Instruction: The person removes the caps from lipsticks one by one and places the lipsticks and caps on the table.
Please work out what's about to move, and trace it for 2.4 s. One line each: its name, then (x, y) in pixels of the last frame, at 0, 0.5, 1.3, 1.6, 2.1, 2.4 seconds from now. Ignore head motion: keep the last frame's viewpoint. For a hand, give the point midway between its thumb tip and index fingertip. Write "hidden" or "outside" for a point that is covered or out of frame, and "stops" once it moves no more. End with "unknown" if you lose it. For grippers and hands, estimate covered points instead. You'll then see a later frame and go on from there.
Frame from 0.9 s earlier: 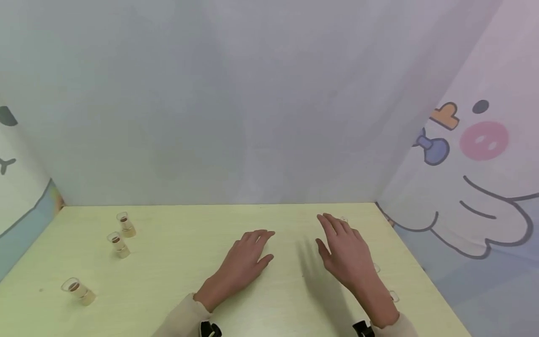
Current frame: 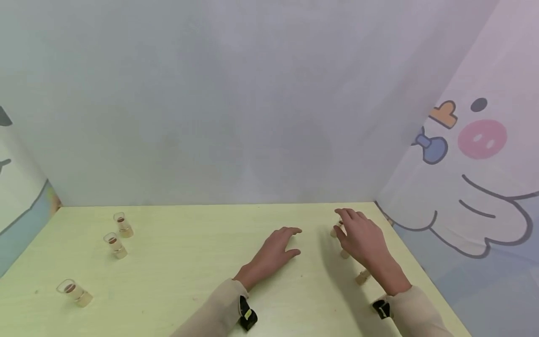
left hand: (302, 244) (316, 240) (330, 233) (333, 230) (339, 231) (339, 233)

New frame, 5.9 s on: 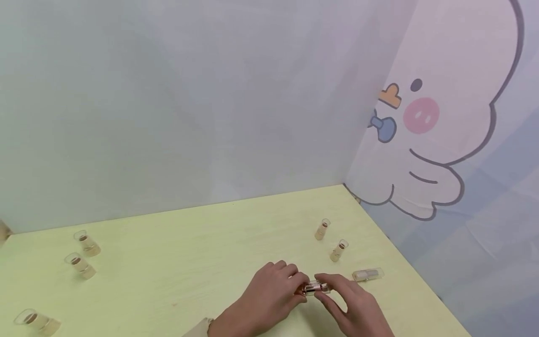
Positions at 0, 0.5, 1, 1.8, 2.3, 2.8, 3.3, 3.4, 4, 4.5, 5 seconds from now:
gold lipstick tube: (307, 289) (294, 290) (281, 296) (273, 296) (272, 295) (267, 291) (257, 289) (252, 286) (238, 282) (233, 283) (233, 282)
clear lipstick cap: (322, 287) (310, 288) (297, 294) (288, 291) (288, 290) (292, 283) (297, 280) (296, 279) (277, 276) (278, 279) (277, 283)
left hand: (308, 299) (294, 305) (281, 310) (274, 311) (276, 307) (269, 306) (259, 302) (255, 299) (241, 295) (236, 296) (236, 297)
right hand: (316, 293) (306, 293) (293, 301) (287, 299) (288, 296) (294, 290) (301, 286) (300, 285) (279, 280) (279, 287) (276, 291)

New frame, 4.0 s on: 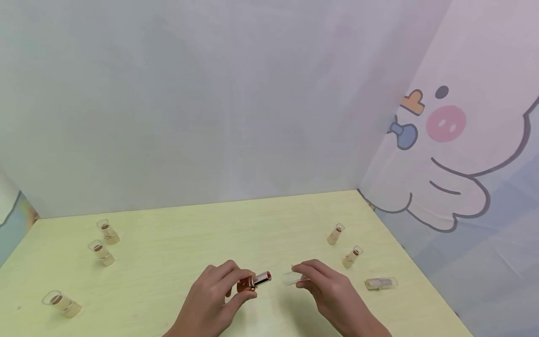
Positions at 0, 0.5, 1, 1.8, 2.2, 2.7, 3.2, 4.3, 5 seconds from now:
gold lipstick tube: (254, 281) (248, 280) (248, 280) (250, 281) (250, 281) (247, 283) (249, 287) (245, 294) (242, 297)
clear lipstick cap: (293, 277) (292, 281) (290, 284) (290, 286) stops
left hand: (257, 293) (251, 294) (251, 295) (253, 295) (254, 294) (251, 295) (252, 300) (248, 308) (246, 309)
right hand: (294, 281) (292, 289) (289, 293) (287, 293) (310, 285) (339, 284) (363, 285) (375, 291) (372, 289)

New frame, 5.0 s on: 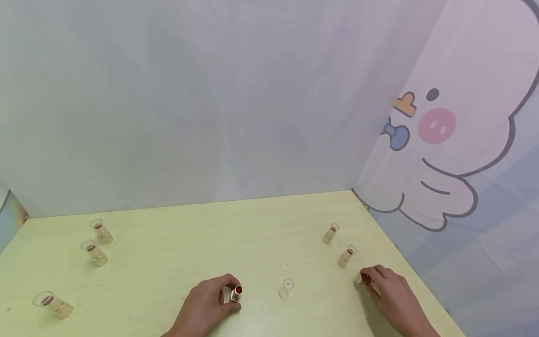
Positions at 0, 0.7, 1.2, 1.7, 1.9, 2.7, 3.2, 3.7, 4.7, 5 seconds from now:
gold lipstick tube: (367, 278) (348, 268) (329, 268) (304, 268) (290, 272) (263, 279) (253, 272) (250, 270) (245, 272) (242, 269)
left hand: (241, 307) (237, 299) (229, 282) (245, 287) (253, 289) (256, 291) (250, 284) (246, 283) stops
right hand: (365, 287) (349, 279) (330, 277) (303, 278) (289, 281) (261, 288) (249, 284) (255, 284) (257, 281) (260, 279)

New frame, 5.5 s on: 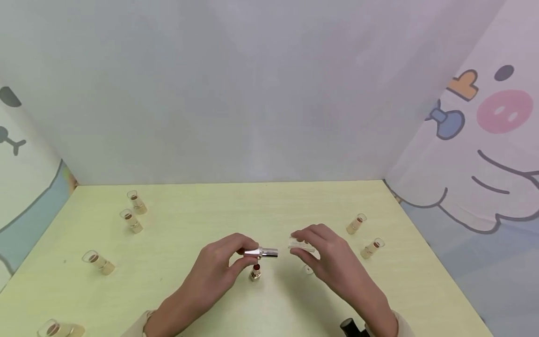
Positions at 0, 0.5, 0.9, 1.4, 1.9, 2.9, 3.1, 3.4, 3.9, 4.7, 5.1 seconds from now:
gold lipstick tube: (260, 253) (263, 254) (264, 254) (263, 251) (262, 255) (257, 235) (256, 235) (254, 233) (246, 235) (242, 240) (240, 242)
clear lipstick cap: (301, 246) (309, 238) (312, 245) (312, 249) (312, 249) (319, 248) stops
left hand: (259, 264) (259, 265) (259, 265) (259, 265) (258, 263) (242, 240) (240, 238) (240, 238) (236, 240) (231, 247) (231, 248)
right hand: (292, 251) (302, 242) (308, 249) (313, 255) (314, 254) (335, 232) (353, 226) (372, 234) (371, 247) stops

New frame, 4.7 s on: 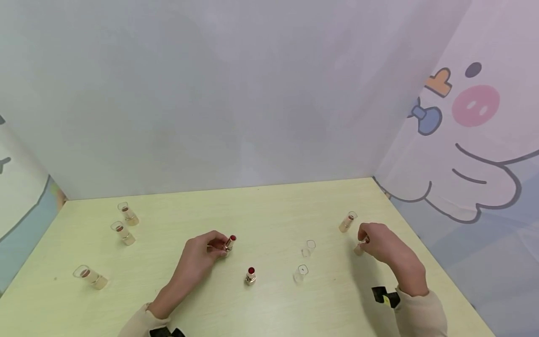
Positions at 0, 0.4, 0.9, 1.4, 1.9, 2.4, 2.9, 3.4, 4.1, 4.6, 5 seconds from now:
gold lipstick tube: (360, 247) (359, 245) (357, 240) (356, 219) (351, 200) (323, 205) (301, 217) (278, 234) (256, 257) stops
clear lipstick cap: (367, 239) (367, 238) (364, 233) (369, 220) (368, 204) (341, 208) (318, 220) (296, 236) (276, 256) (273, 259) (272, 258)
left hand: (226, 252) (225, 254) (223, 255) (216, 248) (211, 236) (219, 239) (236, 246) (247, 256) (256, 265) (255, 268) (254, 269)
right hand: (364, 247) (362, 246) (356, 242) (355, 222) (358, 202) (331, 209) (309, 222) (285, 241) (266, 262) (263, 267) (264, 269)

